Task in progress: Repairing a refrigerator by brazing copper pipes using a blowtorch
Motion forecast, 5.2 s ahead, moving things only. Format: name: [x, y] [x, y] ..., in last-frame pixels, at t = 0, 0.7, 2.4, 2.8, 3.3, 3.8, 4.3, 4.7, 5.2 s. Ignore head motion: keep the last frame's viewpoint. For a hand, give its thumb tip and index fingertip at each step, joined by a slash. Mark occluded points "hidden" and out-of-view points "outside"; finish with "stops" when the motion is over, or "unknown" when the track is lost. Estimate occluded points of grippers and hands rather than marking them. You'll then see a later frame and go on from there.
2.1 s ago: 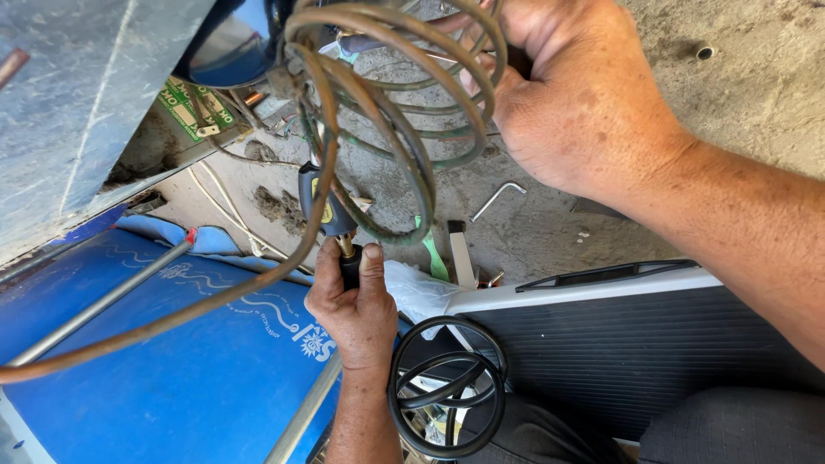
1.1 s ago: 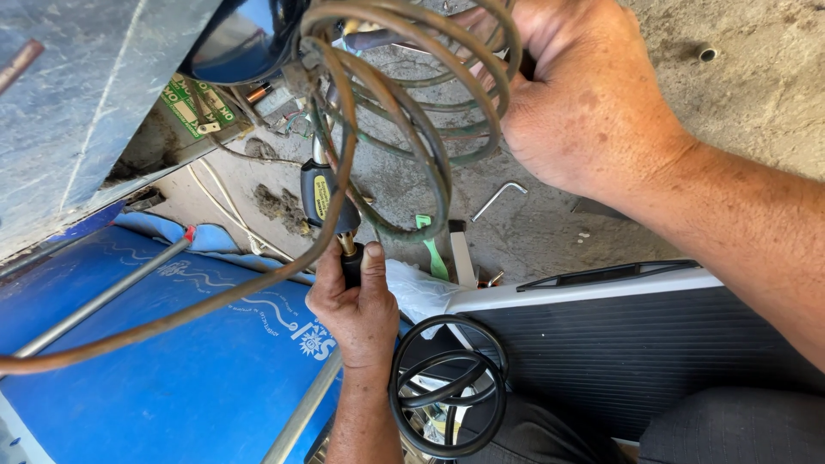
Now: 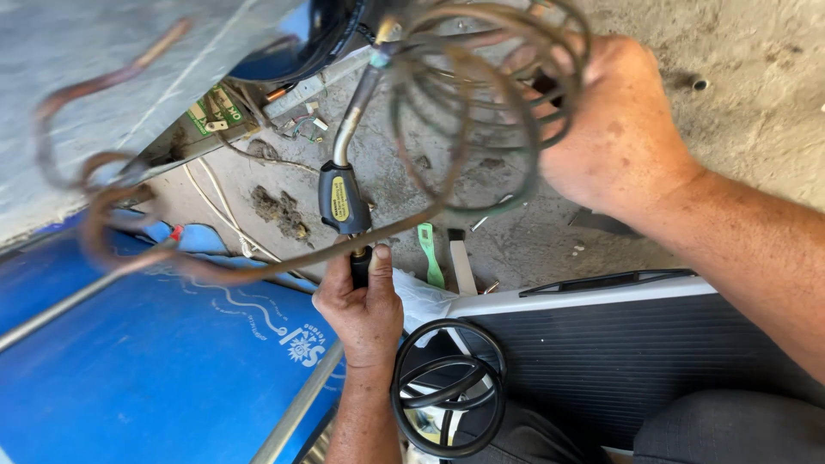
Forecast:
blowtorch with black and yellow handle and hose: [342, 200] [362, 183] [402, 204] [391, 194] [362, 194] [348, 197] [357, 198] stops
left hand: [379, 248]/[364, 241] [386, 247]/[363, 225] [413, 263]/[395, 236] [411, 262]/[388, 237] [384, 258]/[361, 236] [374, 257]/[354, 236] [379, 257]/[359, 237] stops
right hand: [517, 95]/[508, 103] outside outside outside outside outside outside outside outside

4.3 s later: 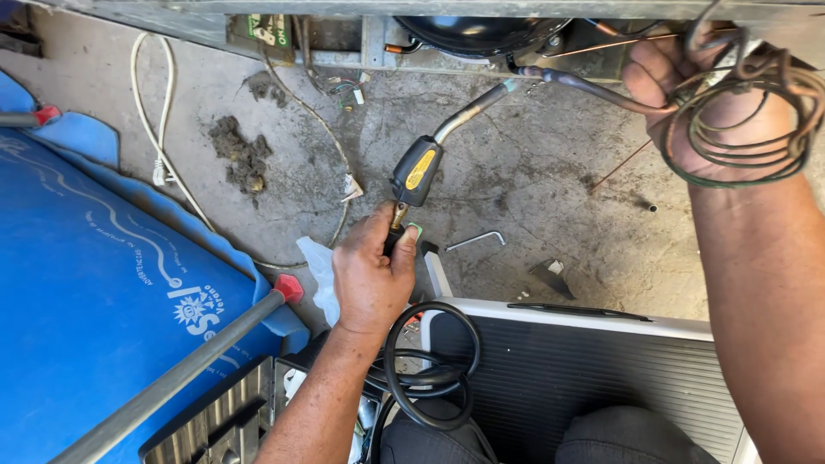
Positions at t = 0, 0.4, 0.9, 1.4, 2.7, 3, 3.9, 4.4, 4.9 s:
blowtorch with black and yellow handle and hose: [416, 170] [419, 171] [419, 167] [423, 167] [430, 162] stops
right hand: [701, 28]/[693, 40] [701, 35]/[696, 50] [708, 23]/[697, 50] [701, 25]/[685, 49] [704, 28]/[692, 46] [722, 26]/[702, 41] [712, 27]/[701, 38] [718, 22]/[699, 46] [727, 22]/[697, 43]

